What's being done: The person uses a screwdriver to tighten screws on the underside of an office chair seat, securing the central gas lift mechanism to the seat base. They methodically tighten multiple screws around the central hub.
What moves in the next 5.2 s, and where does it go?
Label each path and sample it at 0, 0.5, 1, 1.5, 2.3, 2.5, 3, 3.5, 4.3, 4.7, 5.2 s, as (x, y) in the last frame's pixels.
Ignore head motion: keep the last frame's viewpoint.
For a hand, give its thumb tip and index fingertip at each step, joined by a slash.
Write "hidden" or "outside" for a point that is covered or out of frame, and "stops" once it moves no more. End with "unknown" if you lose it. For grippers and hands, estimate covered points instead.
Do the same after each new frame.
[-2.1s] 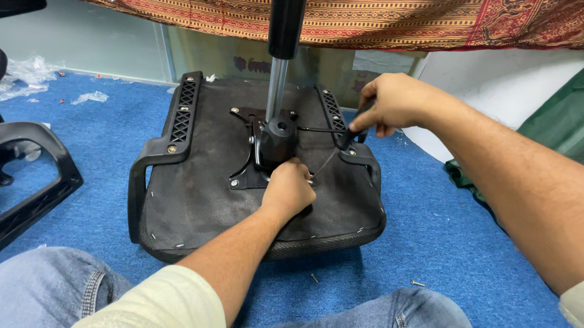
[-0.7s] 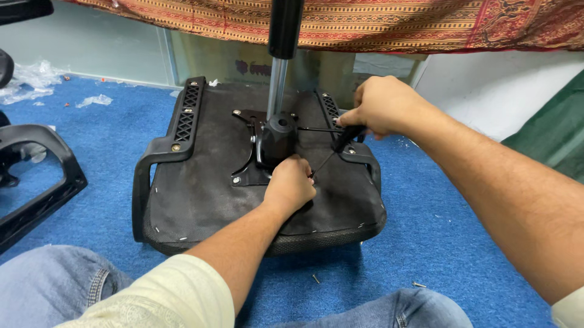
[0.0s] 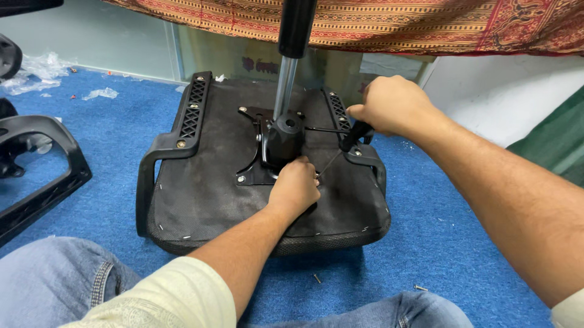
right hand: (349, 113)/(373, 115) (368, 133)/(369, 119) (350, 118)/(375, 128) (359, 131)/(370, 124) (348, 126)/(378, 127) (352, 123)/(381, 125) (356, 127)/(368, 121) (363, 139)/(364, 117) (364, 141)/(362, 122) (349, 126)/(371, 118) (358, 133)/(365, 119)

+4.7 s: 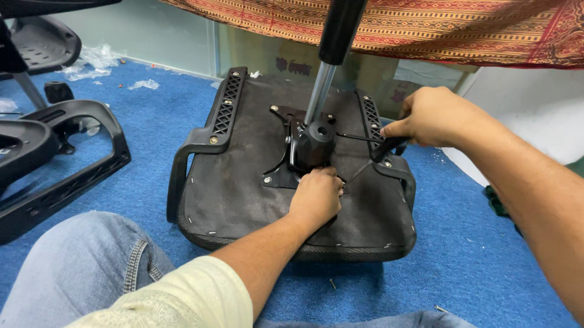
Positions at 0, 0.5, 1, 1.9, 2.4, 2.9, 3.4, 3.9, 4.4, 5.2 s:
black-handled screwdriver: (381, 151) (382, 154) (379, 154) (380, 149) (379, 149) (382, 151) (383, 154) (383, 155) (405, 159) (392, 156)
right hand: (386, 137)/(410, 131) (395, 146)/(404, 131) (387, 139)/(404, 121) (392, 133)/(396, 125) (388, 134)/(401, 115) (388, 129)/(416, 121) (399, 146)/(401, 130) (389, 134)/(419, 145) (424, 142)/(440, 138) (415, 152)/(410, 134)

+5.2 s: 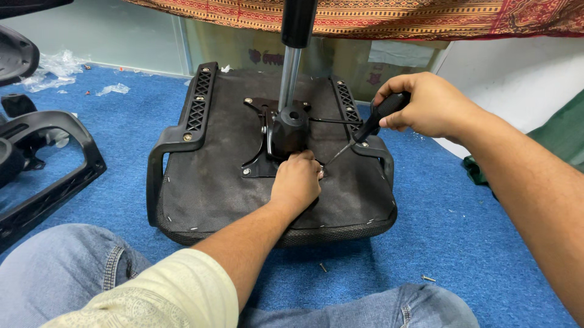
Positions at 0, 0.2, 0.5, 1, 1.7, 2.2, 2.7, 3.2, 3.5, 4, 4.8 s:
black-handled screwdriver: (363, 133) (361, 134) (357, 132) (355, 126) (351, 125) (342, 106) (348, 118) (346, 119) (348, 126) (347, 128) (352, 129)
left hand: (321, 174)/(319, 174) (321, 173)/(320, 172) (321, 174)/(320, 173) (321, 173)/(320, 173) (354, 155)/(349, 119) (366, 113)/(352, 122) (365, 127)/(352, 126) (361, 130)/(354, 135) (369, 143)/(362, 133) (315, 141)/(293, 94) (318, 138)/(304, 113)
right hand: (384, 126)/(378, 109) (381, 129)/(374, 111) (382, 126)/(373, 110) (380, 118)/(364, 104) (375, 121)/(353, 104) (361, 78)/(358, 69) (358, 58)/(351, 82) (356, 56)/(348, 65) (356, 66)/(354, 88) (358, 70)/(357, 89) (365, 78)/(372, 78)

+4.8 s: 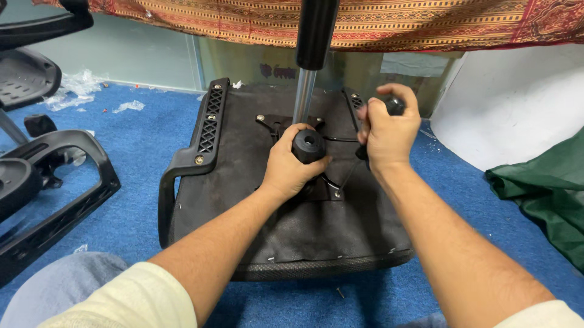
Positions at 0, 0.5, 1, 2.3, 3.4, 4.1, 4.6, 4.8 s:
right hand: (375, 99)/(382, 98) (380, 99)/(386, 101) (396, 100)/(388, 106) (386, 110)/(391, 111) (389, 155)/(383, 130) (377, 164)/(397, 143) (363, 157)/(358, 141) (359, 149)/(369, 135)

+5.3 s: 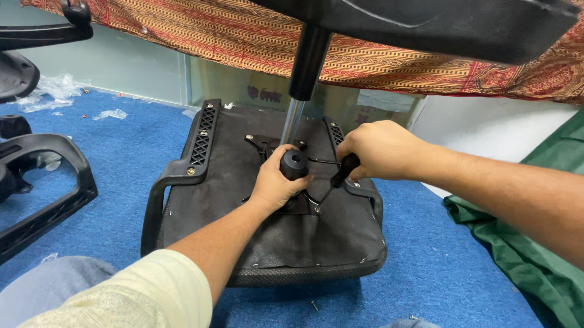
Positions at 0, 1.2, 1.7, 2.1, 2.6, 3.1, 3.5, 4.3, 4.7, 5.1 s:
black-handled screwdriver: (339, 177) (346, 178) (353, 178) (351, 181) (348, 179) (352, 184) (346, 180) (348, 185) (358, 191) (371, 198)
right hand: (358, 181)/(345, 164) (349, 168)/(365, 165) (374, 179)/(365, 162) (357, 177)/(367, 168) (368, 180)/(358, 162) (352, 179)/(370, 172) (361, 184)/(354, 166) (361, 187)/(363, 171) (357, 185)/(379, 196) (377, 189)/(401, 203)

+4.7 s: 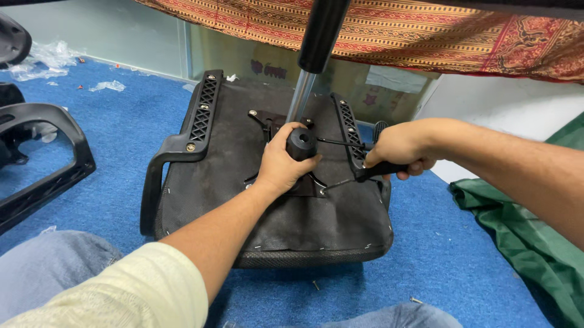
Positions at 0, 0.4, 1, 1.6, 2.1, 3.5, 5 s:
black-handled screwdriver: (367, 173) (380, 181) (361, 189) (360, 195) (360, 195) (383, 174) (363, 164)
left hand: (320, 159)/(305, 132) (321, 163)/(307, 134) (320, 159)/(295, 129) (330, 195)/(323, 193) (327, 192)/(324, 192) (316, 205)/(317, 202) (316, 200)/(317, 197)
right hand: (366, 167)/(389, 179) (387, 172)/(411, 187) (372, 198)/(367, 215) (372, 200)/(367, 214) (373, 201)/(367, 214) (400, 164)/(412, 144) (372, 151)/(387, 149)

